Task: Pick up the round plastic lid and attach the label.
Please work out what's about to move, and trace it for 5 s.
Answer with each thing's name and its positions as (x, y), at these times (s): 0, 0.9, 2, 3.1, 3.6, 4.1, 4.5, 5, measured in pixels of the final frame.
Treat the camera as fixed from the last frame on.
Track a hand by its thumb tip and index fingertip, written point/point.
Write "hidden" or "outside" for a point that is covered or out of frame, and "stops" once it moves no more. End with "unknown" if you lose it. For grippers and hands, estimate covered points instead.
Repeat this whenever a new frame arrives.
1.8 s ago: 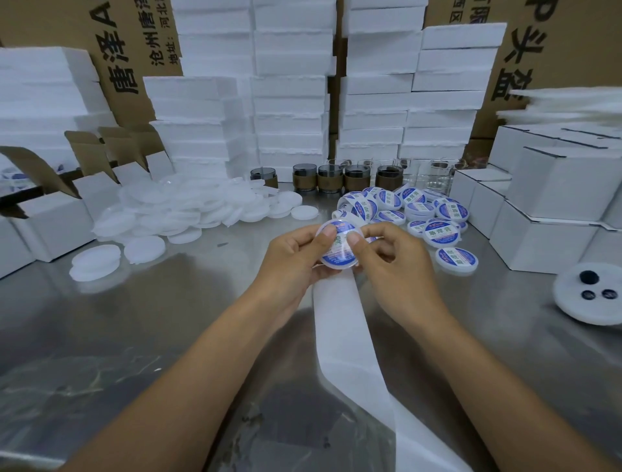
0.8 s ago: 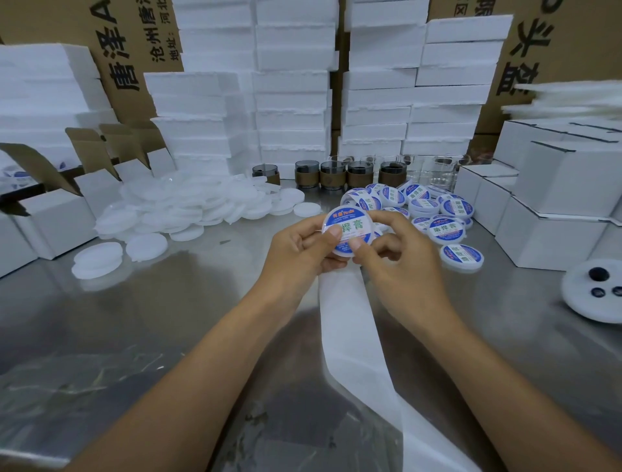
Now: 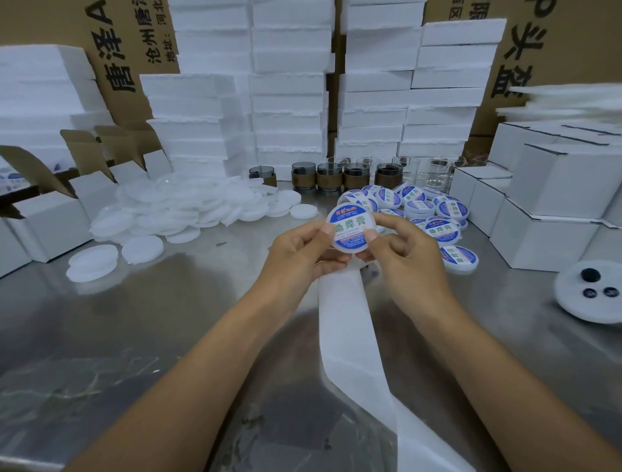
round plastic lid: (351, 228) (446, 250) stops
round plastic lid: (142, 248) (142, 248) hidden (308, 200) (341, 226) (316, 231) (305, 230) (321, 262)
white label backing strip: (348, 336) (348, 336) (348, 336) (348, 336) (348, 336) (348, 313) (353, 314) (365, 312)
left hand: (332, 225)/(346, 219) (303, 235)/(312, 225) (165, 254)/(165, 252) (334, 211)/(297, 175) (358, 214)/(329, 192) (323, 217)/(327, 206) (308, 209)/(312, 201) (326, 223)/(336, 241)
right hand: (363, 226)/(362, 218) (451, 241)/(464, 231) (381, 255)/(369, 254) (380, 232)/(377, 229) (357, 229)/(353, 220) (362, 230)/(367, 236) (361, 235)/(351, 250) (370, 236)/(378, 216)

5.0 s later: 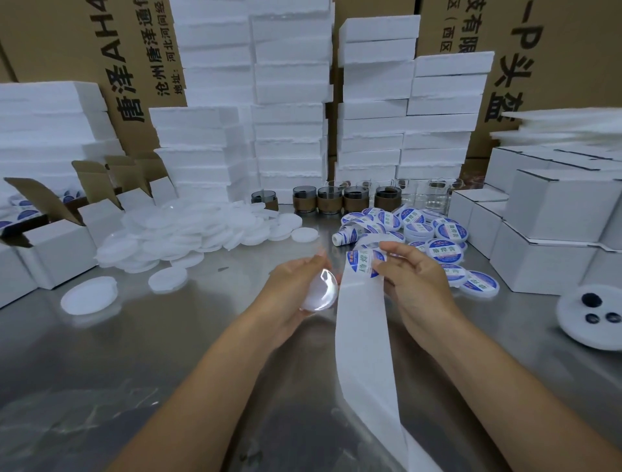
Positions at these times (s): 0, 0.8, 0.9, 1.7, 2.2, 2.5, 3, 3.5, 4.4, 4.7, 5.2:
round plastic lid: (320, 290) (323, 288) (323, 288) (323, 288) (322, 289) (319, 287) (311, 280) (293, 256) (337, 267) stops
white label backing strip: (364, 341) (356, 348) (356, 348) (355, 348) (353, 350) (354, 345) (351, 345) (369, 357) stops
round blue and white label: (363, 262) (355, 276) (354, 276) (358, 278) (354, 285) (349, 288) (384, 250) (372, 240) (338, 266) stops
left hand: (326, 249)/(335, 266) (349, 273)/(354, 262) (348, 273)/(356, 261) (347, 275)/(355, 263) (350, 262)/(355, 269) (342, 265)/(348, 268) (339, 259)/(336, 264) (288, 220)/(297, 227) (317, 227)/(350, 240) (338, 247)/(353, 236) (340, 275)/(355, 238)
right hand: (369, 261)/(376, 242) (359, 265)/(357, 247) (359, 266)/(356, 246) (361, 267)/(362, 256) (358, 272)/(359, 272) (366, 277)/(362, 278) (398, 252)/(402, 249) (384, 246)/(387, 238) (342, 260)/(355, 262) stops

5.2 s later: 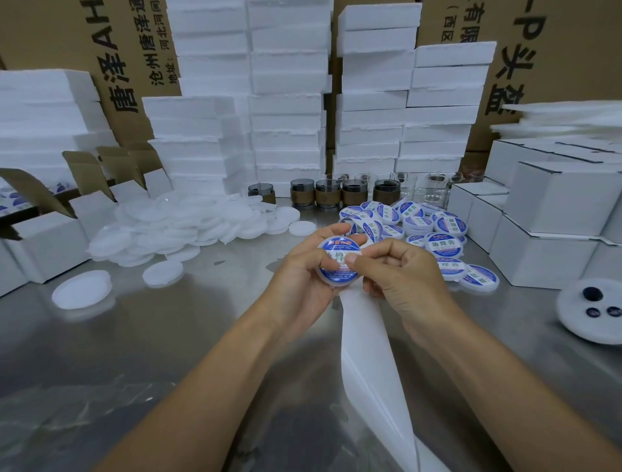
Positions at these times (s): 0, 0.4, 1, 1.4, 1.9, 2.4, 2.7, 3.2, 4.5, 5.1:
round plastic lid: (339, 261) (340, 262) (349, 265) (346, 260) (355, 243) (356, 247) (352, 245) (336, 252) (447, 256) hidden
round plastic lid: (162, 273) (162, 273) (162, 273) (162, 273) (162, 273) (162, 273) (162, 273) (162, 273) (162, 273) (181, 253)
round blue and white label: (339, 261) (340, 262) (349, 265) (346, 260) (355, 243) (356, 247) (352, 245) (336, 252) (447, 256) hidden
left hand: (339, 269)/(354, 231) (340, 269)/(358, 233) (353, 252)/(367, 234) (347, 241)/(360, 227) (349, 243)/(354, 242) (363, 260)/(355, 242) (347, 239)/(351, 241) (339, 235)/(342, 236) (310, 243)/(311, 240) (196, 252)/(188, 240)
right hand: (342, 255)/(356, 258) (344, 257)/(358, 259) (356, 248)/(373, 259) (351, 239)/(344, 248) (363, 230)/(364, 230) (372, 227)/(365, 232) (361, 231)/(360, 219) (334, 260)/(343, 225) (435, 253)/(456, 238) (397, 262)/(384, 254)

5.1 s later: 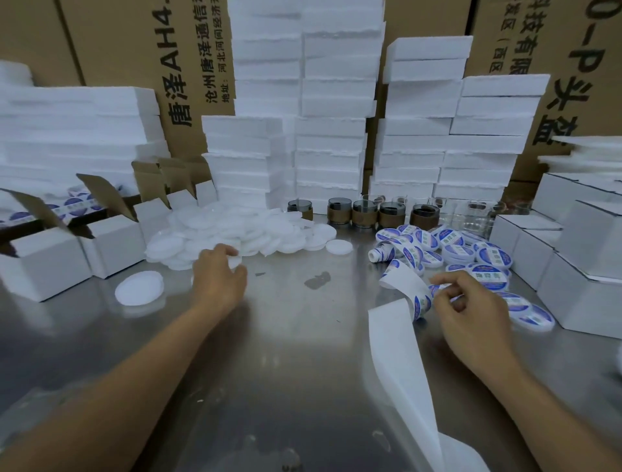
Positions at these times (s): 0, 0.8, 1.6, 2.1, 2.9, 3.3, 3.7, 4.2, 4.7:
round plastic lid: (231, 264) (365, 253) (397, 281) (381, 292) (374, 288) (389, 297) (379, 295) (372, 293) (372, 296)
white label backing strip: (398, 365) (398, 365) (398, 365) (391, 369) (389, 373) (388, 385) (388, 370) (387, 388) (391, 391)
round blue and white label: hidden hidden hidden hidden (423, 314) (417, 309) (399, 298) (389, 292) (392, 297)
left hand: (241, 263)/(234, 251) (380, 259)/(349, 215) (390, 254)/(401, 251) (375, 269)/(385, 268) (367, 263)/(373, 259) (407, 284)/(391, 272) (396, 280)/(383, 266) (382, 272)/(380, 268) (385, 278)/(377, 270)
right hand: (439, 292)/(427, 283) (430, 264)/(422, 264) (403, 266)/(401, 275) (425, 312)/(436, 333) (413, 272)/(412, 287) (416, 262)/(422, 293) (408, 271)/(425, 257) (393, 296)/(390, 267) (393, 296)/(398, 285)

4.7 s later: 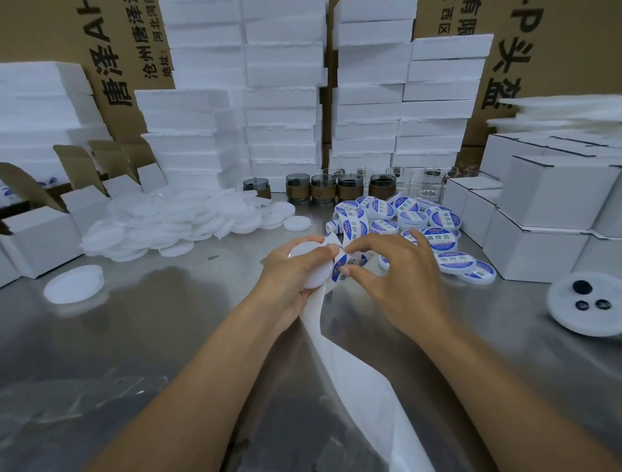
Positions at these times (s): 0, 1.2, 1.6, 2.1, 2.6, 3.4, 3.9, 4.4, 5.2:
round plastic lid: (310, 264) (301, 247) (324, 252) (330, 251) (333, 252) (332, 253) (330, 252) (336, 255) (339, 255)
white label backing strip: (330, 355) (330, 334) stops
round blue and white label: (341, 266) (388, 209) (337, 236) (331, 250) (333, 252) (332, 253) (330, 252) (336, 255) (339, 255)
left hand: (335, 247)/(327, 240) (316, 216)/(315, 222) (292, 207)/(342, 218) (299, 208)/(343, 227) (314, 209)/(348, 228) (342, 231)/(348, 225) (339, 232)/(345, 225) (345, 239)/(361, 224) (344, 230)/(355, 239)
right hand: (342, 264)/(346, 253) (407, 204)/(396, 210) (357, 216)/(347, 236) (334, 242)/(344, 254) (337, 244)/(347, 251) (337, 245)/(348, 251) (343, 242)/(340, 251) (344, 238)/(353, 248) (346, 233)/(345, 252)

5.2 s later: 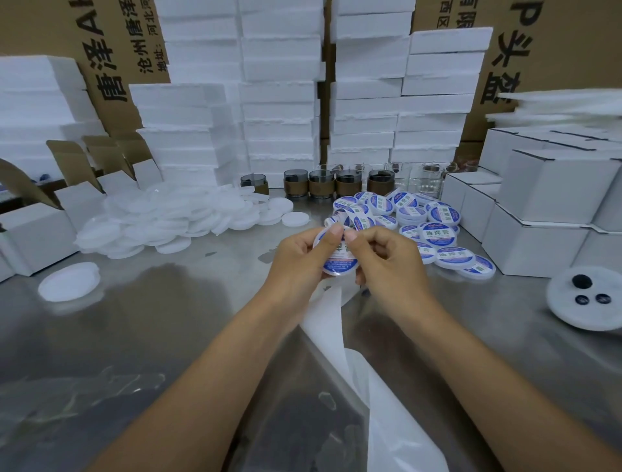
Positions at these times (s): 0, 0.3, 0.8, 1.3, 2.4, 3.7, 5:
round plastic lid: (337, 250) (337, 240) (348, 238) (342, 230) (416, 225) hidden hidden
round plastic lid: (69, 281) (69, 281) (69, 281) (69, 281) (69, 281) (69, 281) (301, 231)
round blue and white label: (337, 250) (337, 240) (348, 238) (342, 230) (416, 225) hidden hidden
left hand: (343, 225)/(354, 235) (336, 224)/(348, 228) (359, 247)/(353, 228) (335, 224)/(349, 224) (317, 228)/(317, 226) (147, 256)/(146, 243) (295, 214)/(314, 208)
right hand: (345, 228)/(344, 247) (341, 233)/(343, 242) (361, 221)/(362, 232) (346, 229)/(354, 214) (422, 230)/(434, 217) (383, 264)/(372, 262) (368, 255)/(362, 244)

